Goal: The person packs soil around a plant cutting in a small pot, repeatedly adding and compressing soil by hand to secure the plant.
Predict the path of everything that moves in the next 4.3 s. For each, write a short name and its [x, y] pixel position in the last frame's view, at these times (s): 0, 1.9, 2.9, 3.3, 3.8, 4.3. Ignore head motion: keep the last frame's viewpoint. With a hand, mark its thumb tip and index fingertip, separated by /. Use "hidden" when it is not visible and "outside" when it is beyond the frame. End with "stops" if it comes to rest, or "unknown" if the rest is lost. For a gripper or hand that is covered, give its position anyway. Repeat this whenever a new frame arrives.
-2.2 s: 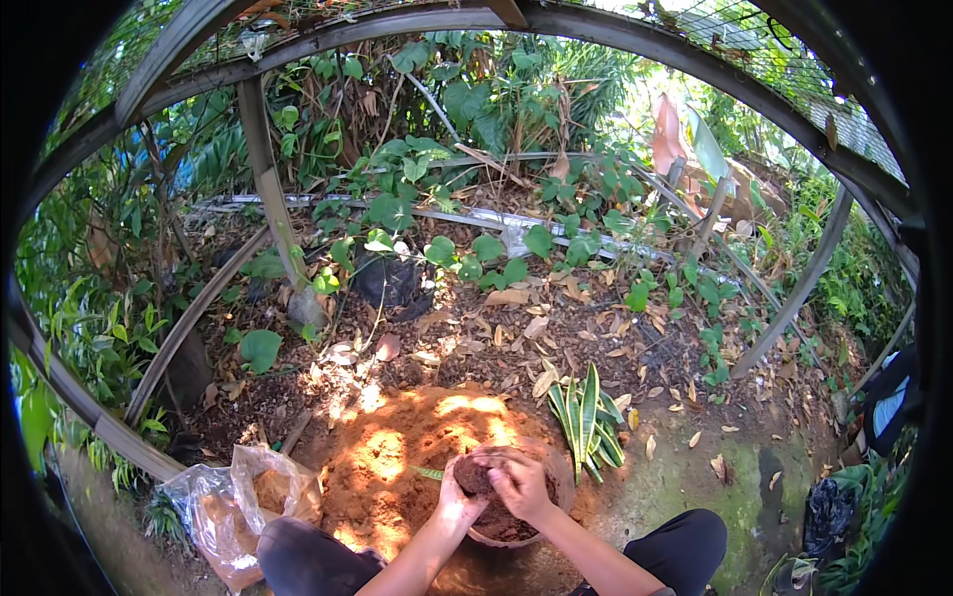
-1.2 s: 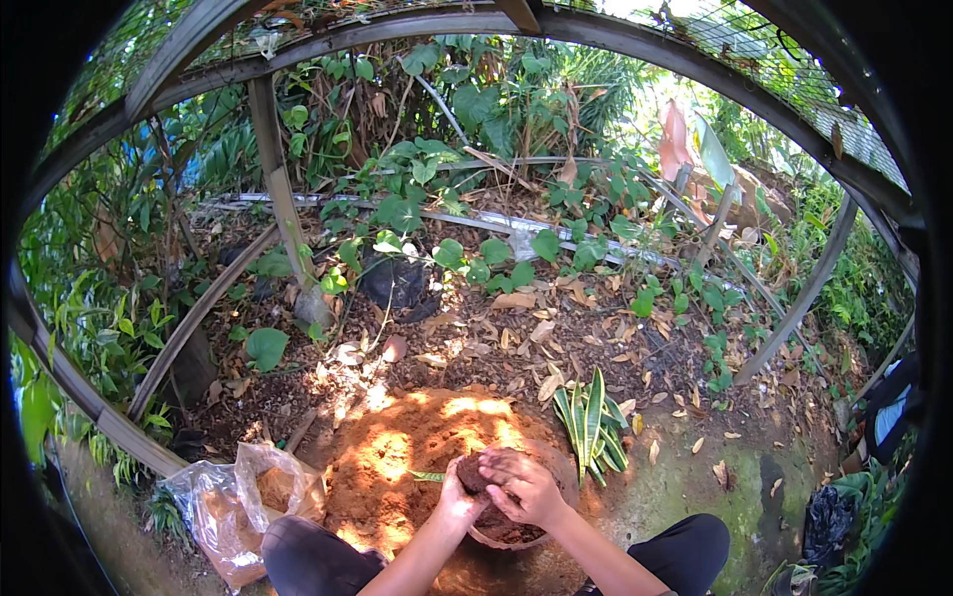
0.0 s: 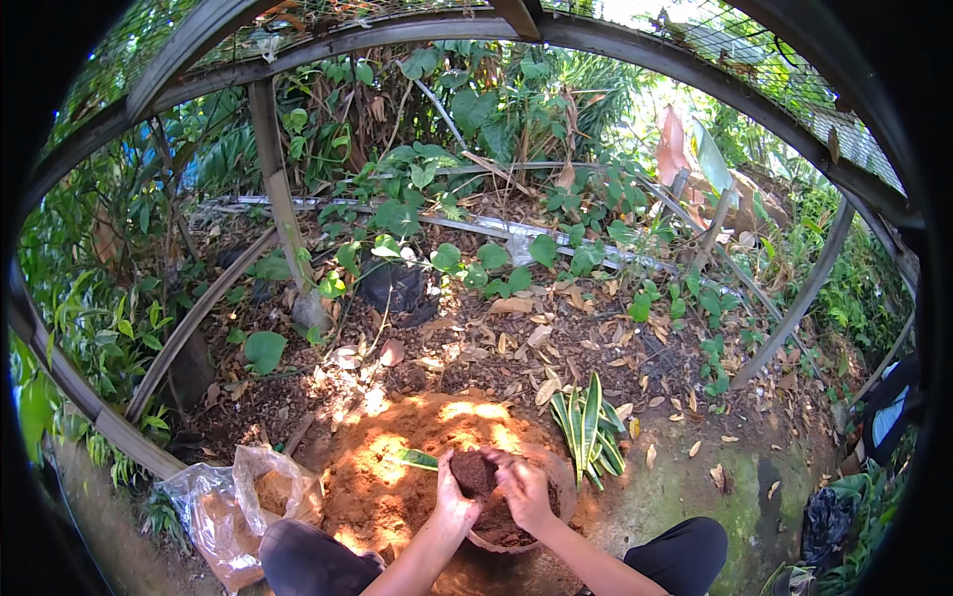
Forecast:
right hand: [499, 474]/[494, 460] [482, 496]/[474, 471] [479, 503]/[471, 474] [478, 501]/[470, 475] [479, 502]/[472, 480] [481, 496]/[475, 471]

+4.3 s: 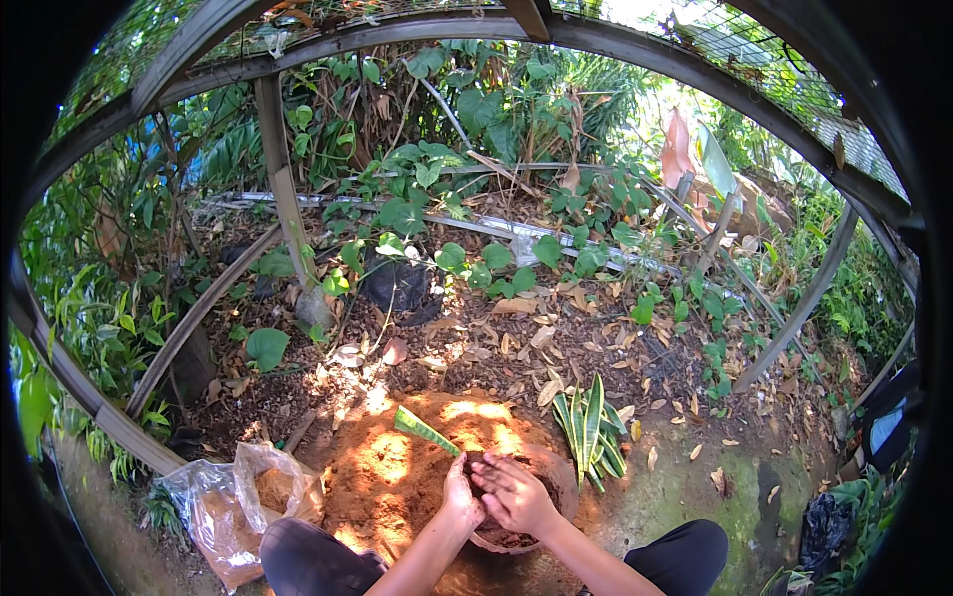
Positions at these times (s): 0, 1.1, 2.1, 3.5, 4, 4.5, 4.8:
left hand: [461, 451]/[486, 455] [472, 450]/[492, 453] [463, 451]/[483, 452] [476, 457]/[492, 454] [480, 456]/[498, 458] [478, 454]/[489, 454] [468, 451]/[483, 452]
right hand: [484, 496]/[478, 471] [493, 485]/[489, 466] [494, 490]/[495, 464] [490, 481]/[496, 460] [500, 472]/[494, 472] [496, 478]/[488, 459] [504, 477]/[497, 459]

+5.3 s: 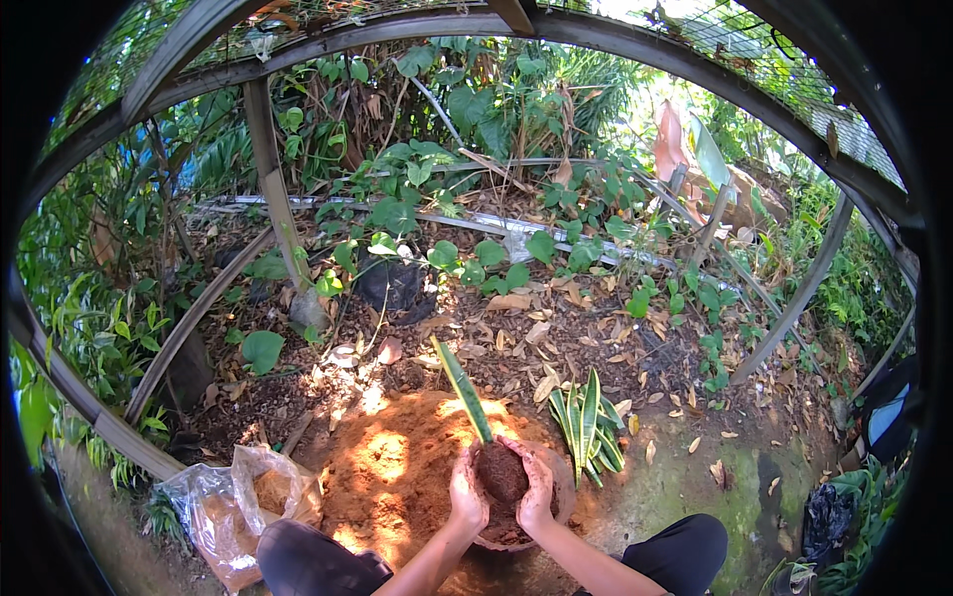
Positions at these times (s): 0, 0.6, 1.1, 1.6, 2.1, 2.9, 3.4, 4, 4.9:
soil ball with snake plant cutting: [499, 469] [495, 470] [498, 471] [500, 473] [503, 473] [502, 475] [483, 465] [480, 460] [487, 467]
left hand: [462, 451]/[484, 441] [476, 460]/[485, 447] [478, 461]/[489, 452] [486, 461]/[492, 450] [488, 459]/[495, 453] [489, 460]/[493, 452] [470, 454]/[488, 447] [461, 442]/[481, 440] [466, 443]/[488, 443]
right hand: [525, 461]/[508, 447] [504, 462]/[498, 446] [509, 463]/[499, 450] [508, 469]/[500, 457] [512, 466]/[503, 456] [510, 467]/[502, 460] [482, 478]/[480, 453] [493, 477]/[474, 467] [504, 469]/[482, 458]

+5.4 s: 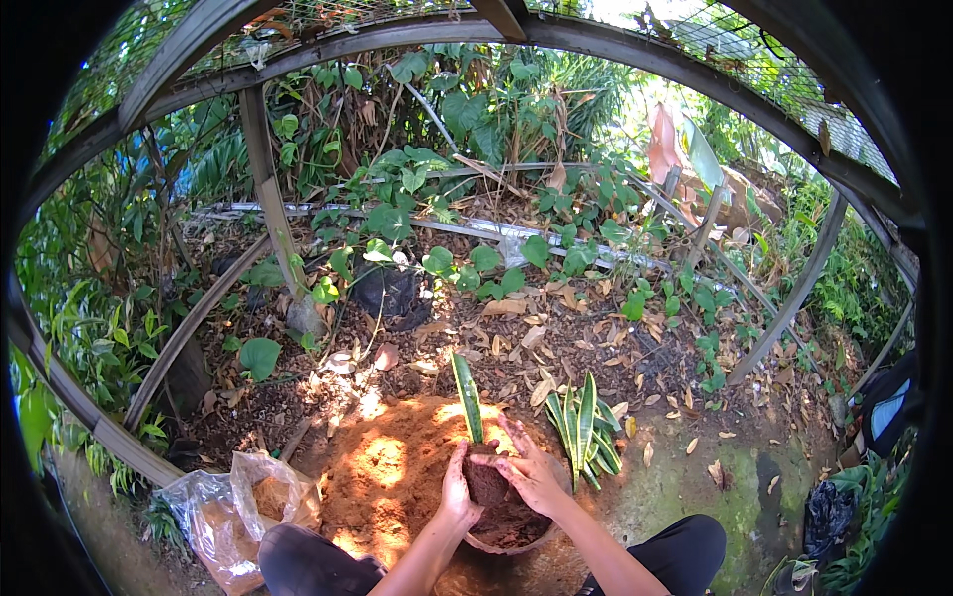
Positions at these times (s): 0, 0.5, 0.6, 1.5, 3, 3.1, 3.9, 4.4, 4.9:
soil ball with snake plant cutting: [482, 471] [484, 473] [485, 471] [518, 477] [459, 467] [461, 472] stops
left hand: [463, 442]/[493, 446] [471, 449]/[484, 448] [471, 448]/[482, 447] [526, 479]/[521, 452] [437, 448]/[454, 442] [436, 454]/[455, 449] [434, 466]/[454, 456] stops
right hand: [500, 469]/[479, 457] [490, 475]/[483, 450] [485, 478]/[484, 453] [530, 457]/[509, 452] [509, 499]/[518, 497] [504, 503]/[516, 498] [481, 535]/[472, 521] [475, 507]/[478, 503] [473, 540]/[466, 538]

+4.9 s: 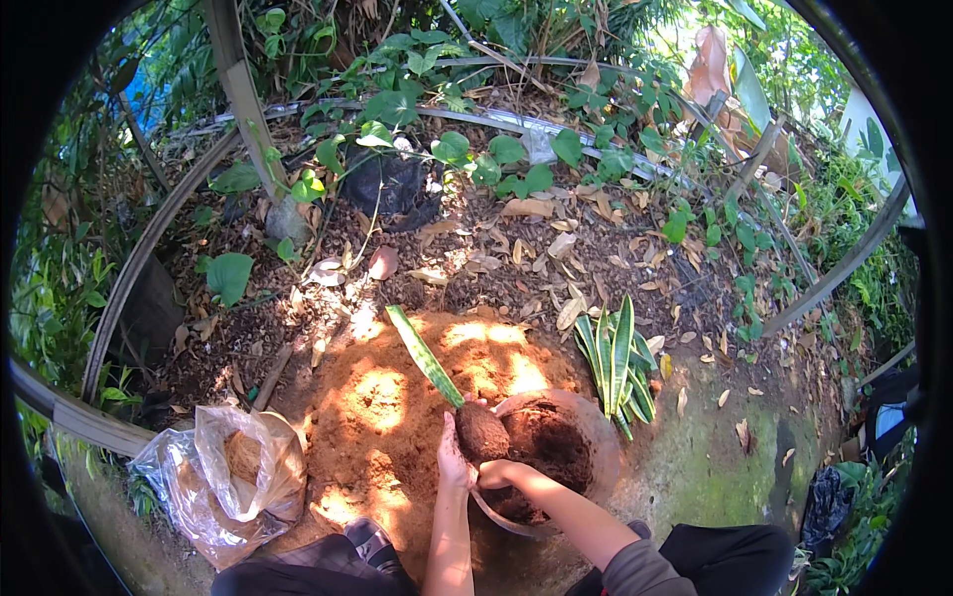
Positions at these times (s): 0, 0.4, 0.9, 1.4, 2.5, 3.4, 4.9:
soil ball with snake plant cutting: [479, 429] [481, 430] [481, 426] [480, 425] [478, 396] [452, 399] [470, 416]
left hand: [444, 413]/[469, 397] [445, 411]/[468, 395] [481, 416]/[471, 397] [480, 415]/[469, 396] [476, 379]/[464, 365] [448, 383]/[436, 369] [464, 402]/[458, 383]
right hand: [482, 490]/[474, 485] [512, 478]/[503, 464] [527, 480]/[520, 464] [529, 489]/[518, 474] [512, 486]/[499, 466] [521, 509]/[527, 472] [525, 516]/[508, 500]

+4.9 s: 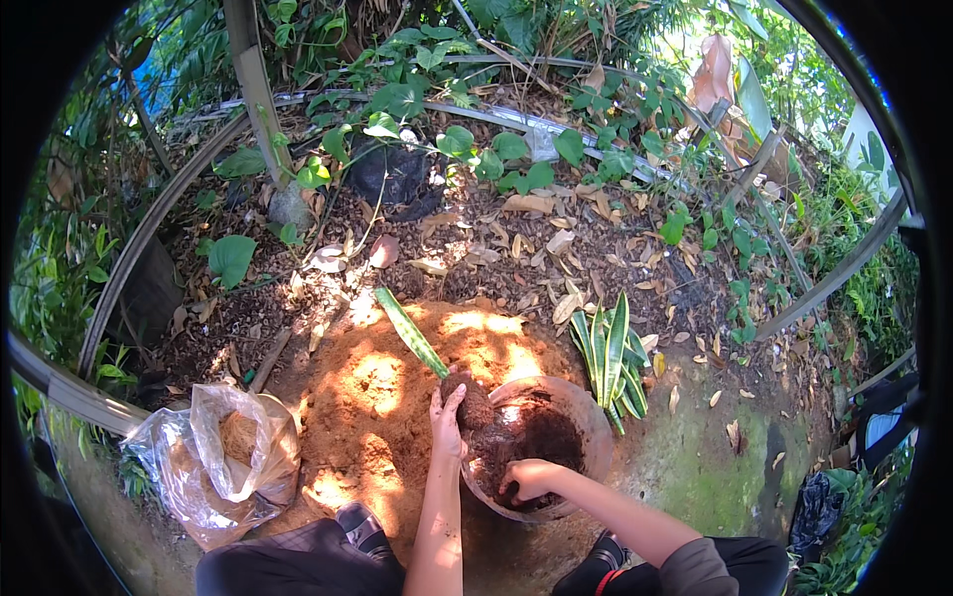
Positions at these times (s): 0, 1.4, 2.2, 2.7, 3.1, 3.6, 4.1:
right hand: [517, 505]/[500, 489] [517, 480]/[502, 474] [478, 467]/[471, 449] [484, 463]/[478, 457] [494, 427]/[492, 420] [485, 486]/[482, 470] [548, 425]/[528, 422]

